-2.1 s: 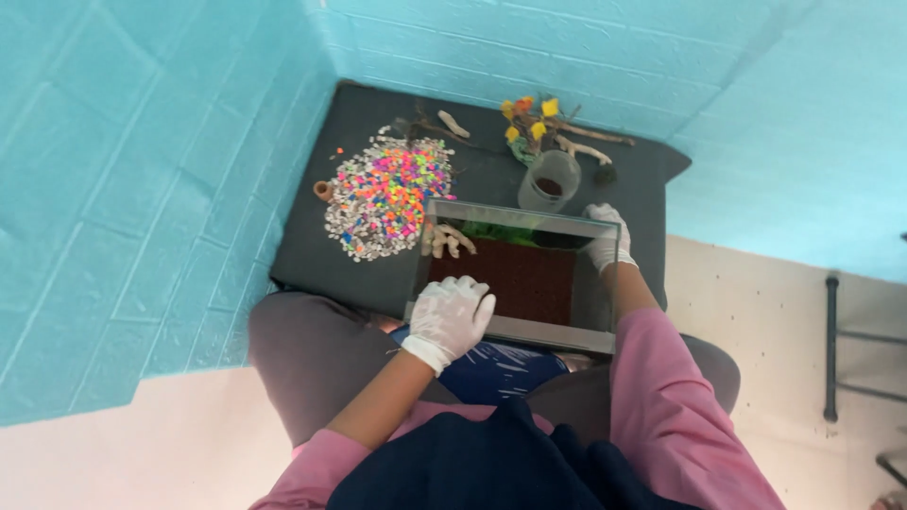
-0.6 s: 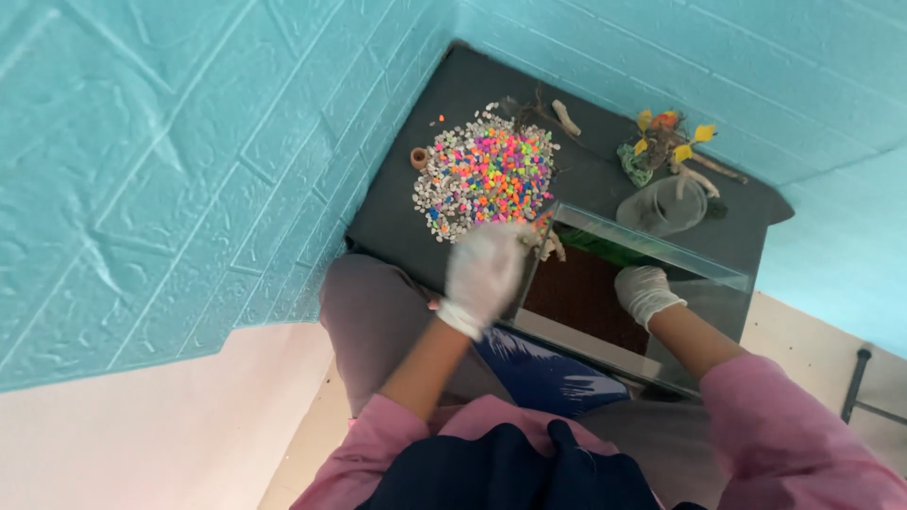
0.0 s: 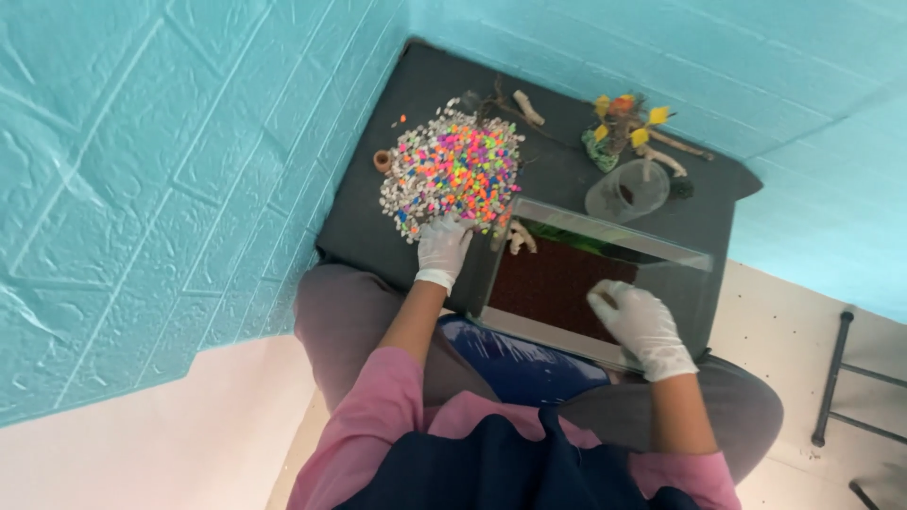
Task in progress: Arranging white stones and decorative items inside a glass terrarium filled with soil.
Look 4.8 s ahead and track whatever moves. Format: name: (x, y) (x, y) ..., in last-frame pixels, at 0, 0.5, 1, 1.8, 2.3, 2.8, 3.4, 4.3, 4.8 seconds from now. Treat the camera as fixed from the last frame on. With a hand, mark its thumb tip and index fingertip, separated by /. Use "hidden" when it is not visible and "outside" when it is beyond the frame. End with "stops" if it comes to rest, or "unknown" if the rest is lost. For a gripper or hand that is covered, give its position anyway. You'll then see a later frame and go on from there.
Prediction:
small white stone: hidden (473, 210) (540, 268) (504, 245) (504, 246) (498, 251) stops
left hand: (474, 230)/(468, 224) (480, 214)/(478, 210) (544, 276)/(540, 271) (498, 274)/(486, 240) (496, 275)/(490, 243) (497, 274)/(497, 246) stops
right hand: (592, 302)/(596, 291) (585, 302)/(587, 297) (552, 274)/(549, 260) (511, 233)/(518, 244) (511, 253)/(512, 249) (511, 258)/(503, 249) (517, 258)/(498, 249) (511, 267)/(525, 275) (519, 267)/(500, 251)

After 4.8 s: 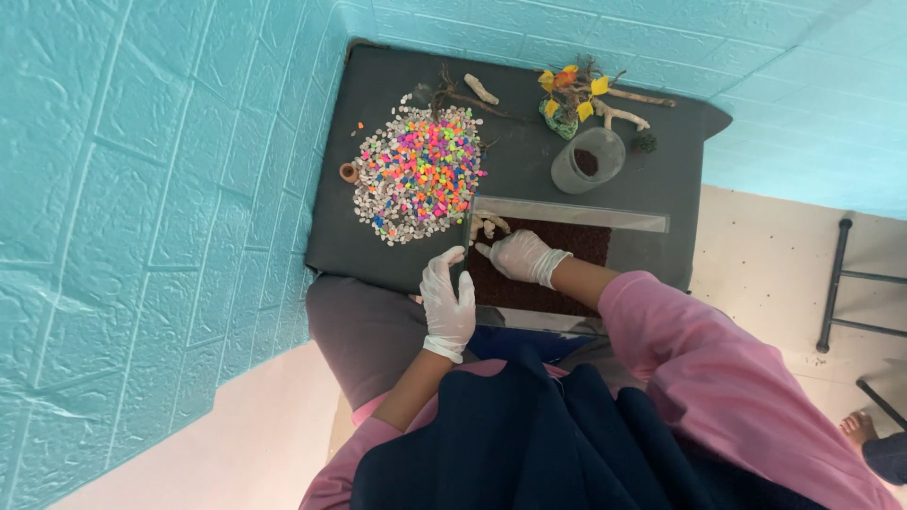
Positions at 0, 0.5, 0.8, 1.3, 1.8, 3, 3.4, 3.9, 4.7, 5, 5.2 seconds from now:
small white stone: hidden hidden hidden hidden hidden hidden (406, 190) (413, 187) (507, 268) (485, 254) (478, 251)
left hand: (464, 273)/(464, 249) (464, 270)/(464, 248) (461, 277)/(463, 261) (428, 227)/(396, 205) (418, 224)/(382, 203) (396, 198)/(393, 191) (407, 199)/(406, 192) (416, 191)/(416, 185) (473, 256)/(458, 222) (474, 279)/(454, 246) (473, 279)/(461, 244)
right hand: (499, 255)/(478, 243) (511, 258)/(513, 254) (544, 290)/(558, 287) (592, 288)/(598, 290) (587, 288)/(594, 285) (590, 289)/(593, 289) (587, 289)/(592, 288) (584, 289)/(587, 287) (512, 267)/(513, 263) (489, 252)/(490, 253) (480, 252)/(481, 253)

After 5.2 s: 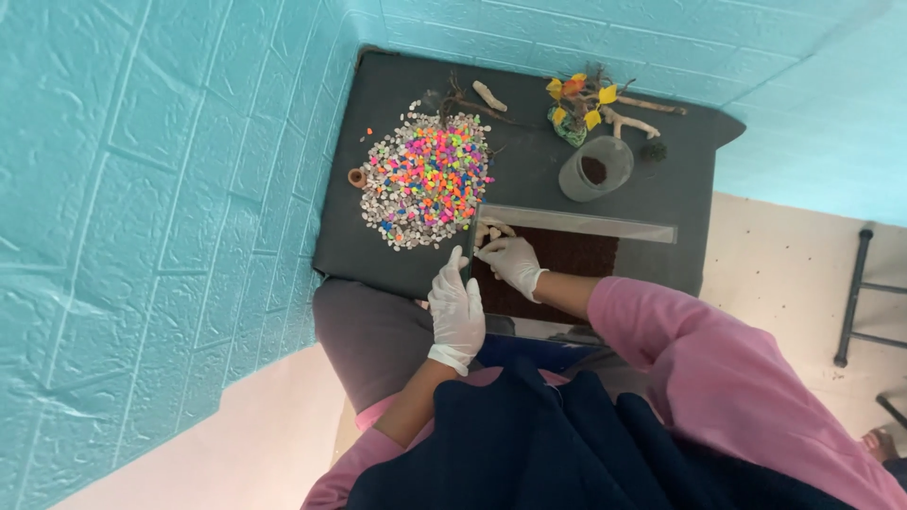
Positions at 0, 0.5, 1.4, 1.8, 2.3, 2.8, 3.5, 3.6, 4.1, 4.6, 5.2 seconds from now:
left hand: (472, 281)/(459, 247) (471, 281)/(461, 246) (470, 280)/(465, 246) (469, 280)/(466, 247) (471, 281)/(468, 249) (471, 281)/(468, 249) (471, 281)/(468, 248) (470, 281)/(467, 249) (468, 284)/(467, 254) (462, 277)/(462, 256) (379, 248)/(377, 238)
right hand: (480, 255)/(481, 256) (481, 258)/(480, 259) (486, 269)/(492, 270) (491, 264)/(493, 262) (490, 271)/(506, 272) (490, 265)/(505, 270) (487, 269)/(504, 271) (488, 270)/(504, 271) (497, 271)/(504, 268) (563, 309)/(571, 311) (567, 311)/(573, 303)

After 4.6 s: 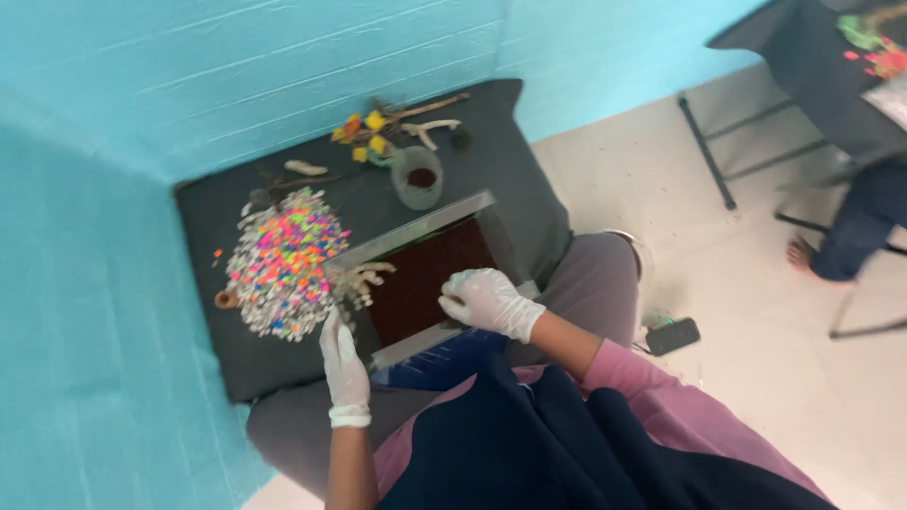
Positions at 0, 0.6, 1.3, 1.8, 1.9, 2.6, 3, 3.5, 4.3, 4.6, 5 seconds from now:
handful of white stones: hidden hidden hidden hidden hidden (263, 263) (262, 263) (304, 277) (404, 292) (399, 284) (367, 297)
left hand: (344, 327)/(338, 309) (285, 341)/(278, 333) (283, 280)/(278, 277) (285, 280)/(281, 277) (288, 278)/(285, 276) (279, 264)/(273, 261) (282, 267)/(266, 270) (315, 280)/(310, 274) (326, 313)/(312, 293) (351, 322)/(320, 306) (347, 323)/(319, 303)
right hand: (442, 302)/(453, 298) (448, 300)/(455, 289) (441, 290)/(452, 289) (440, 288)/(452, 288) (439, 288)/(450, 287) (441, 288)/(450, 287) (440, 287)/(451, 287) (422, 283)/(422, 282) (407, 293)/(402, 293) (401, 292)/(402, 290) (372, 298)/(379, 294)

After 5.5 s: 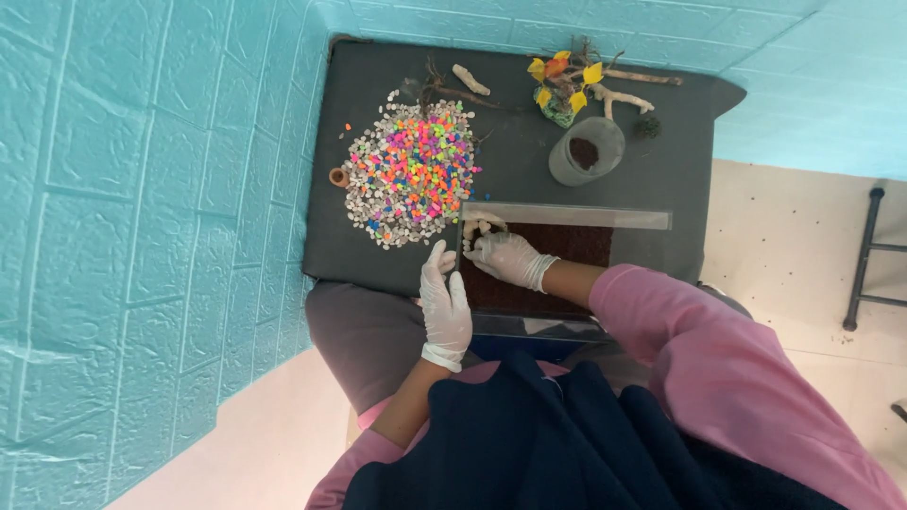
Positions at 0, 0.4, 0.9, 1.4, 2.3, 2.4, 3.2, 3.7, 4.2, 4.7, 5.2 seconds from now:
left hand: (455, 273)/(442, 241) (453, 273)/(446, 243) (454, 272)/(451, 243) (407, 256)/(394, 238) (395, 231)/(360, 225) stops

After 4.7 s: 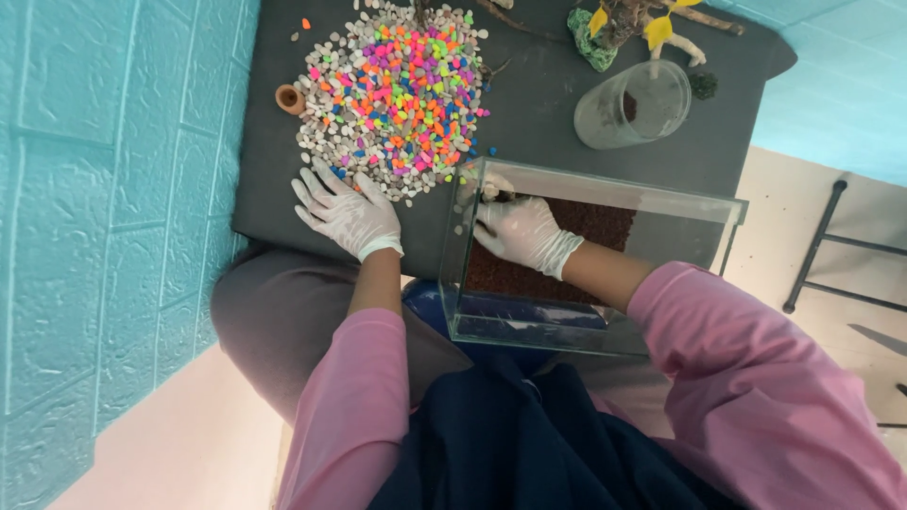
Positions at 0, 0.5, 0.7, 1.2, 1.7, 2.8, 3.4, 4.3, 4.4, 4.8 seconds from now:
handful of white stones: (478, 222) (475, 227) (475, 226) (476, 230) (475, 234) (475, 241) (473, 252) (468, 278) (467, 286) hidden
right hand: (476, 224)/(494, 226) (475, 226)/(497, 234) (475, 223)/(497, 233) (473, 224)/(495, 232) (472, 235)/(502, 236) (469, 240)/(495, 233) (471, 247)/(495, 242) (461, 284)/(491, 275) (458, 291)/(483, 283) (474, 294)/(479, 287)

